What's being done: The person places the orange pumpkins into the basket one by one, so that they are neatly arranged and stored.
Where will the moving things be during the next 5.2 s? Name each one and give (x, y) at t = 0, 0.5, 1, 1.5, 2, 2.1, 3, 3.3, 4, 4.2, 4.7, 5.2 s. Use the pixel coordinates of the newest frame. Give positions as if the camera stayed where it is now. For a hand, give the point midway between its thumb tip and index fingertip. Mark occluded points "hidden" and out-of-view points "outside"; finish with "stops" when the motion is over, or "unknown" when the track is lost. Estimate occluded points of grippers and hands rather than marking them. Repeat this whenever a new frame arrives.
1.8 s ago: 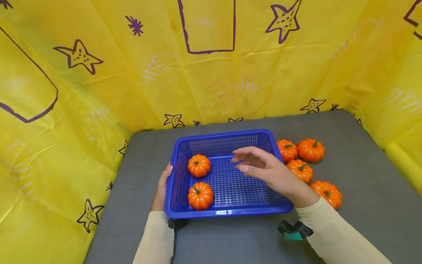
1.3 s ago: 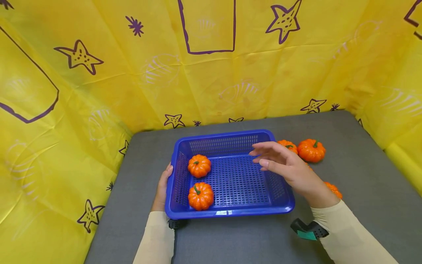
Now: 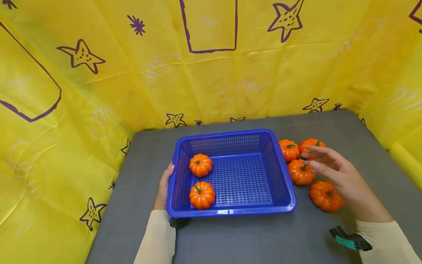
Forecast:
small orange pumpkin: (326, 197) (326, 197) (326, 197) (326, 197) (327, 197) (327, 197) (331, 191) (331, 190) (331, 185) (330, 184) (328, 179) (317, 173)
right hand: (309, 157) (323, 161) (328, 169) (322, 182) (320, 188) (320, 188) (326, 182) (327, 181) (328, 174) (328, 172) (327, 170) (317, 163)

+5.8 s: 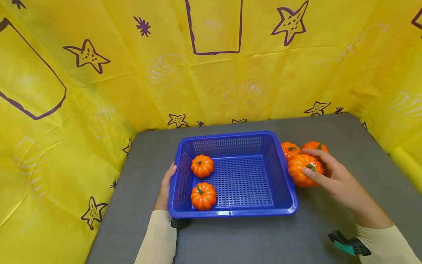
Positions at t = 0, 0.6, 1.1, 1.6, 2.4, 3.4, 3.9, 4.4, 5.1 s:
small orange pumpkin: (305, 170) (285, 167) (272, 165) (262, 159) (245, 154) (229, 145) (224, 148) (222, 156) (224, 163)
right hand: (302, 161) (282, 159) (269, 158) (258, 152) (240, 146) (224, 137) (218, 141) (216, 151) (216, 159)

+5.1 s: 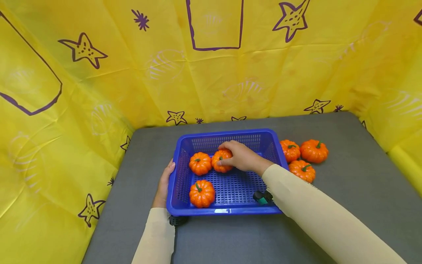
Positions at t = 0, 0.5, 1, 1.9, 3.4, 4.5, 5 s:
right hand: (215, 157) (218, 159) (217, 157) (216, 152) (218, 138) (241, 137) (254, 134)

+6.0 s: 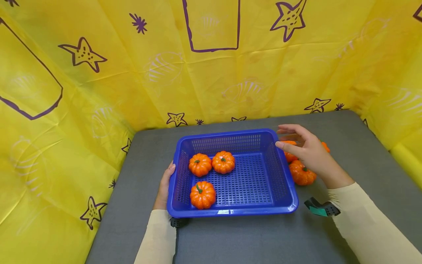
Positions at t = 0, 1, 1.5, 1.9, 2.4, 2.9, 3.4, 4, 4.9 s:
small orange pumpkin: (322, 148) (322, 148) (322, 148) (322, 148) (315, 149) (317, 147) (318, 143) (314, 140) (301, 139)
right hand: (277, 135) (312, 129) (323, 132) (320, 140) (314, 145) (318, 143) (319, 139) (316, 136) (304, 135)

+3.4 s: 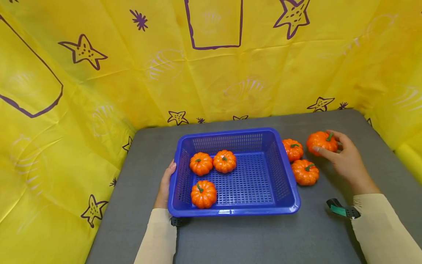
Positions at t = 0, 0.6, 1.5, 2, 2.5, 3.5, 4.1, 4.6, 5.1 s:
small orange pumpkin: (322, 144) (319, 140) (306, 139) (298, 142) (285, 144) (256, 158) (243, 170) (232, 178) (231, 184)
right hand: (322, 139) (319, 136) (307, 135) (298, 138) (284, 141) (252, 157) (236, 169) (226, 177) (224, 184)

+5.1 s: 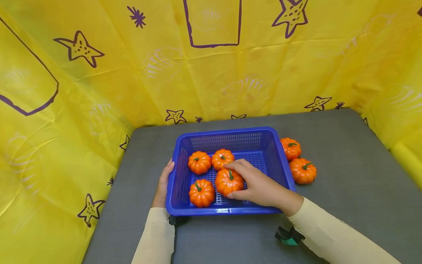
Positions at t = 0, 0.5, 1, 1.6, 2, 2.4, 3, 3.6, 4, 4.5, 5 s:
small orange pumpkin: (229, 183) (232, 190) stops
right hand: (222, 183) (225, 191) (225, 192) (226, 189) (226, 187) (226, 183) (228, 180) (233, 170) (240, 167) (252, 163) (266, 156)

